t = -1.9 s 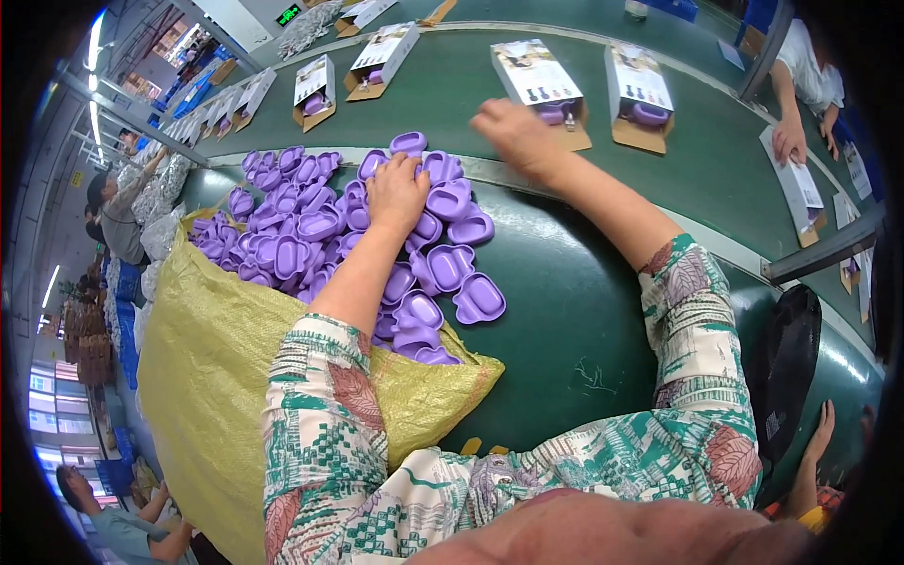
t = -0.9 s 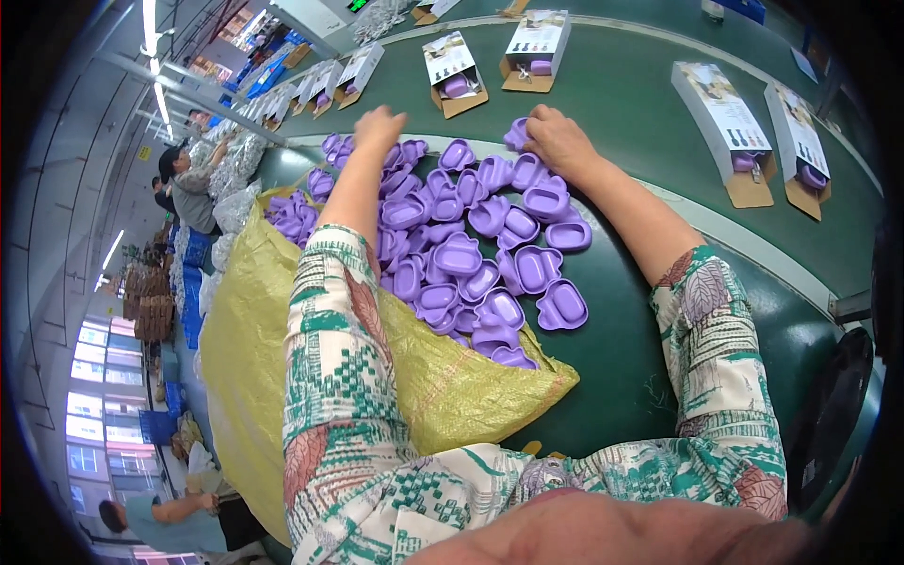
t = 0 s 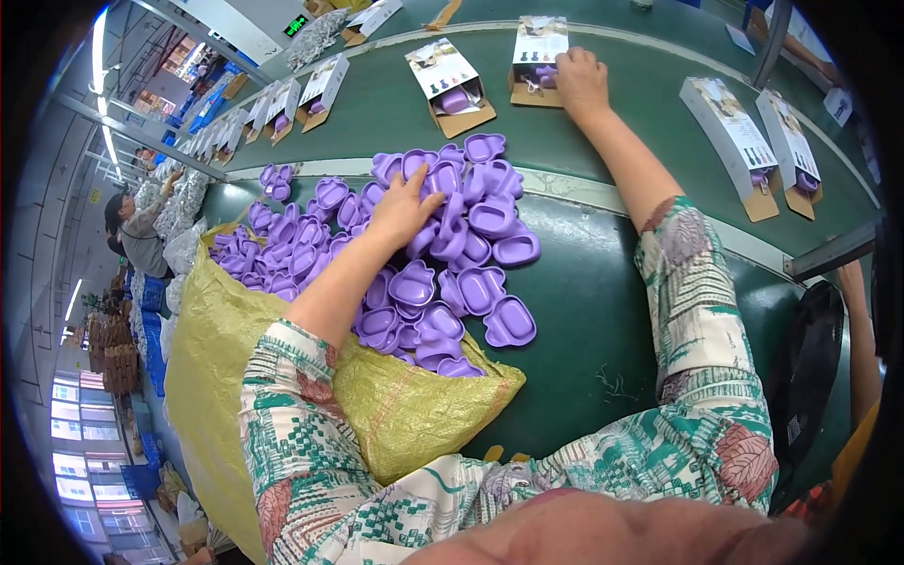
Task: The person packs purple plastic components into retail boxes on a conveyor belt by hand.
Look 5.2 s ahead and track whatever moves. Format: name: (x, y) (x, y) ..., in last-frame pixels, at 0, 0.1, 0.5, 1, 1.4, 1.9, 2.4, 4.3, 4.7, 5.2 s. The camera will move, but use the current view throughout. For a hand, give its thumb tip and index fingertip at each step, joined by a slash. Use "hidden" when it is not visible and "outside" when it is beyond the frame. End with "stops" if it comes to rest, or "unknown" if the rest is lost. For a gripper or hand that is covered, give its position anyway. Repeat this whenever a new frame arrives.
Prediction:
purple plastic component: (484, 147) (484, 147) (514, 129) (558, 110) (605, 118) (605, 118) (605, 118) hidden hidden hidden
purple plastic component: (451, 155) (451, 155) (451, 155) (451, 155) (446, 154) (485, 131) (484, 117) hidden hidden hidden
purple plastic component: hidden hidden hidden hidden hidden (511, 185) (511, 185) (499, 184) (514, 163) (528, 81)
right hand: (553, 77)/(555, 67) (549, 95)/(546, 83) (537, 136)/(537, 131) (566, 101)/(566, 90) (473, 161)/(463, 162) (497, 137)/(496, 139) (491, 127)/(491, 125) (521, 187)/(513, 178) (527, 181)/(527, 166) (534, 86)/(535, 77)

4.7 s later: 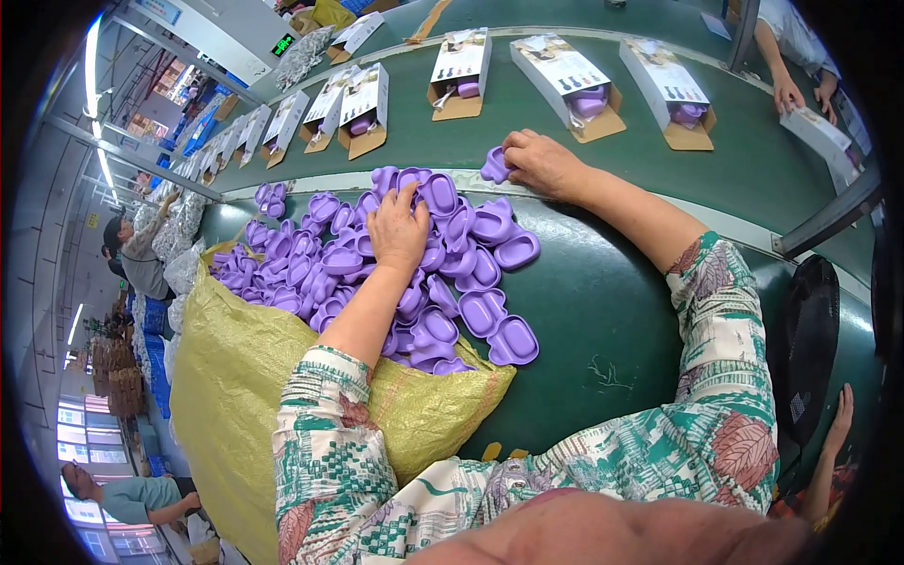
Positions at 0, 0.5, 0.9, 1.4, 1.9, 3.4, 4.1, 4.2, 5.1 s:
purple plastic component: (497, 164) (506, 84) (556, 88) (556, 88) (556, 88) hidden hidden hidden hidden
purple plastic component: (441, 194) (441, 194) (441, 194) (476, 126) (529, 113) hidden hidden hidden hidden
purple plastic component: hidden hidden hidden (453, 209) (453, 209) (485, 171) hidden hidden hidden
purple plastic component: hidden hidden hidden hidden hidden (454, 217) (454, 217) (455, 223) (462, 169)
right hand: (513, 180)/(511, 166) (514, 88)/(514, 79) (457, 187)/(444, 185) (483, 131)/(479, 126) (440, 190)/(436, 177) (498, 186)/(497, 176) (454, 217)/(444, 192) (457, 240)/(444, 220) (483, 178)/(480, 170)

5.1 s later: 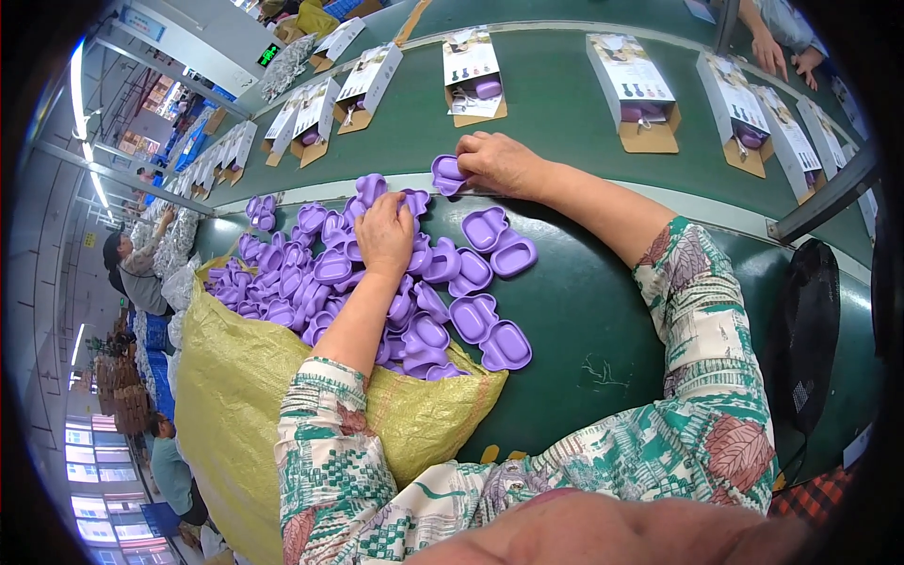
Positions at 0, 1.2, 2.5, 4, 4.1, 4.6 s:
purple plastic component: (484, 227) (484, 227) (493, 155) hidden hidden hidden
purple plastic component: (513, 256) (513, 256) (513, 256) (531, 87) (545, 86) hidden
right hand: (470, 182)/(467, 174) (535, 159)/(539, 150) (517, 161)/(513, 153) (539, 95)/(539, 90) (545, 86)/(544, 79) (429, 208)/(425, 202)

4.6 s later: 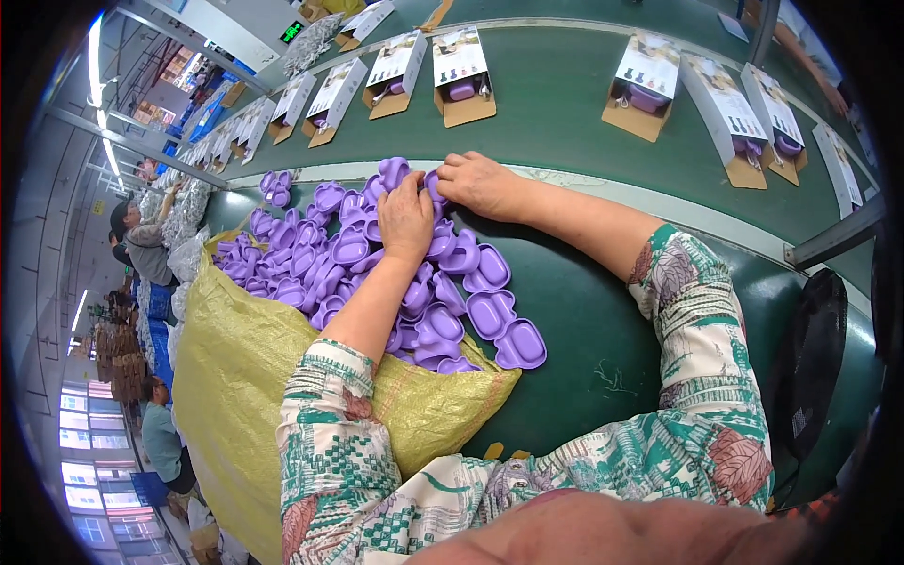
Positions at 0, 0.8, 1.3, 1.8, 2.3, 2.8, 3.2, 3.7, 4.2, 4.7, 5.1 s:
purple plastic component: (394, 172) (433, 153) (494, 128) (548, 76) (610, 84) (610, 84) hidden hidden hidden hidden hidden
purple plastic component: hidden hidden (474, 156) (474, 156) (499, 150) (534, 94) (586, 102) (636, 114) stops
purple plastic component: hidden hidden (445, 162) (443, 153) (428, 147) (481, 144) (481, 144) (481, 144) (572, 128) (614, 90) (614, 90)
purple plastic component: hidden hidden hidden hidden hidden hidden (429, 176) (462, 159) (485, 150) (485, 150) (513, 130)
left hand: (427, 191)/(422, 175) (440, 181)/(423, 155) (450, 203)/(433, 173) (467, 195)/(466, 174) (446, 178)/(439, 160) (443, 178)/(433, 158) (422, 176)/(402, 157) (431, 180)/(426, 166) (432, 178)/(425, 169) (427, 179)/(425, 180) (431, 180)/(424, 162)
right hand: (453, 195)/(449, 189) (517, 98)/(516, 88) (503, 139)/(497, 131) (552, 74)/(550, 71) (504, 160)/(500, 154) (540, 105)/(539, 102) (573, 99)/(570, 94) (538, 113)/(538, 110) (576, 140)/(570, 132) (540, 122)/(531, 114) (523, 144)/(518, 139)

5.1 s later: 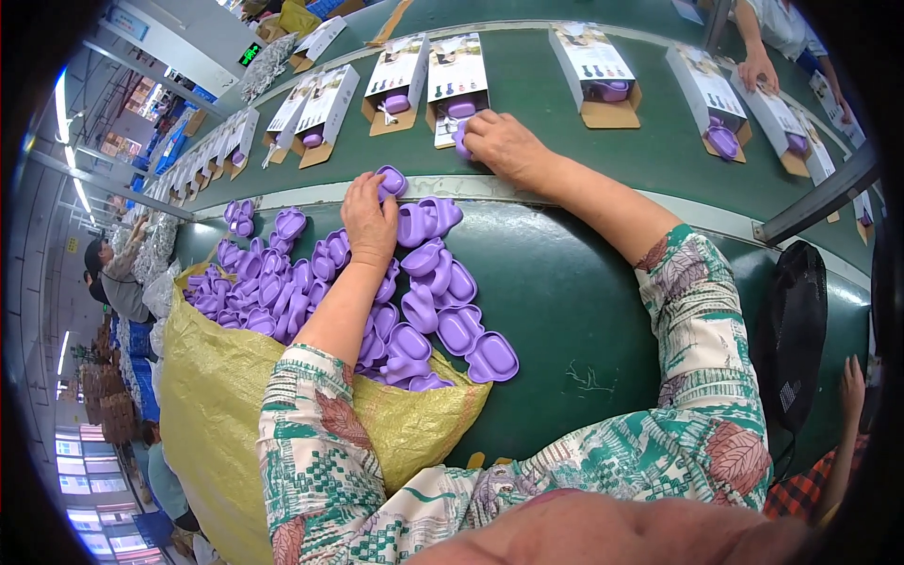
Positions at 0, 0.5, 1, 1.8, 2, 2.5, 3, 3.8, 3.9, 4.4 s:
purple plastic component: (463, 138) (520, 106) hidden hidden hidden hidden hidden hidden hidden hidden
purple plastic component: (390, 182) (420, 178) (478, 101) (594, 98) (594, 98) (594, 98) hidden hidden hidden hidden
purple plastic component: (442, 216) (442, 216) (442, 216) (447, 179) (479, 119) hidden hidden hidden hidden hidden
purple plastic component: (412, 223) (412, 223) (412, 223) (416, 189) (432, 189) (433, 188) (474, 126) (616, 101) (616, 101) hidden
purple plastic component: hidden hidden hidden hidden hidden hidden hidden (425, 234) (440, 202) (501, 83)
purple plastic component: hidden hidden hidden hidden hidden hidden hidden (323, 212) (355, 201) (448, 169)
purple plastic component: hidden hidden hidden hidden hidden hidden hidden (437, 257) (461, 224) (494, 209)
left hand: (389, 195)/(381, 178) (398, 199)/(400, 181) (400, 201)/(394, 208) (413, 203)/(410, 182) (418, 204)/(417, 179) (412, 204)/(409, 200) (398, 194)/(404, 192) (323, 225)/(305, 214) (352, 219)/(336, 202) (438, 196)/(421, 172)
right hand: (478, 151)/(472, 146) (467, 150)/(455, 144) (492, 112)/(487, 107) (458, 192)/(457, 178) (479, 127)/(486, 121) (446, 201)/(438, 187) (476, 133)/(476, 127) (443, 237)/(441, 225) (458, 197)/(457, 193) (517, 94)/(514, 84)

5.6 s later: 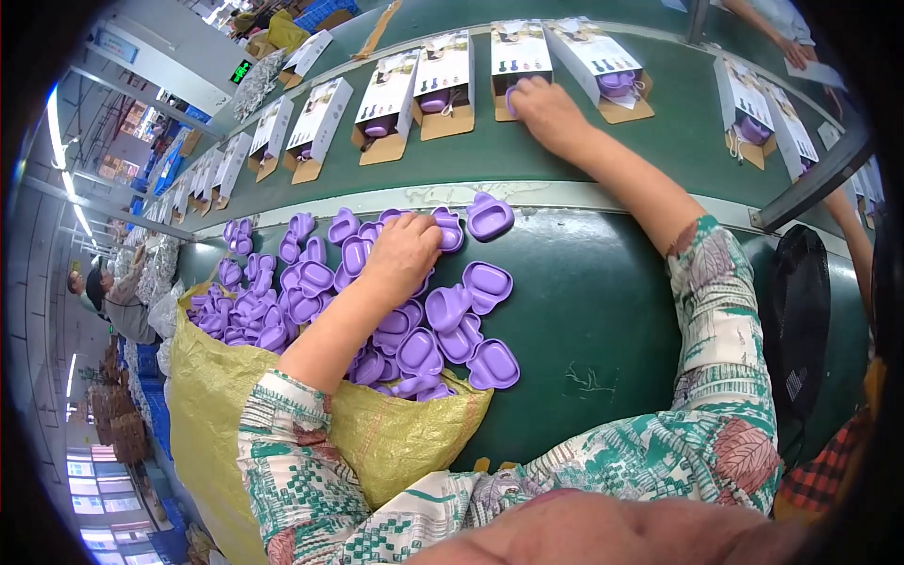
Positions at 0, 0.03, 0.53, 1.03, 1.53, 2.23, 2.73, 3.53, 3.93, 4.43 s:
purple plastic component: (514, 100) (517, 93) (593, 86) hidden hidden hidden hidden hidden hidden hidden
purple plastic component: (490, 218) (490, 218) (482, 219) (542, 110) hidden hidden hidden hidden hidden hidden
purple plastic component: (446, 230) (446, 230) (439, 132) hidden hidden hidden hidden hidden hidden hidden
purple plastic component: (486, 285) (486, 285) (486, 285) (486, 285) (486, 285) (487, 160) hidden hidden hidden hidden
purple plastic component: hidden hidden hidden hidden (403, 223) (414, 211) (414, 211) (481, 180) (549, 87) (619, 92)
purple plastic component: hidden hidden hidden hidden hidden (386, 208) (370, 176) (376, 135) (413, 129) (444, 121)
left hand: (436, 256)/(436, 239) (435, 255)/(436, 239) (432, 145)/(427, 135) (453, 124)/(447, 114) (401, 251)/(395, 237) (388, 226)/(384, 219) (363, 188)/(359, 186) (362, 137)/(361, 137) (392, 116)/(389, 113) (333, 234)/(327, 224)
right hand: (521, 113)/(519, 109) (525, 103)/(522, 99) (496, 244)/(489, 228) (549, 127)/(548, 119) (530, 139)/(526, 132) (508, 169)/(495, 160) (538, 126)/(530, 117) (505, 192)/(500, 187) (562, 98)/(559, 94) (513, 143)/(502, 134)

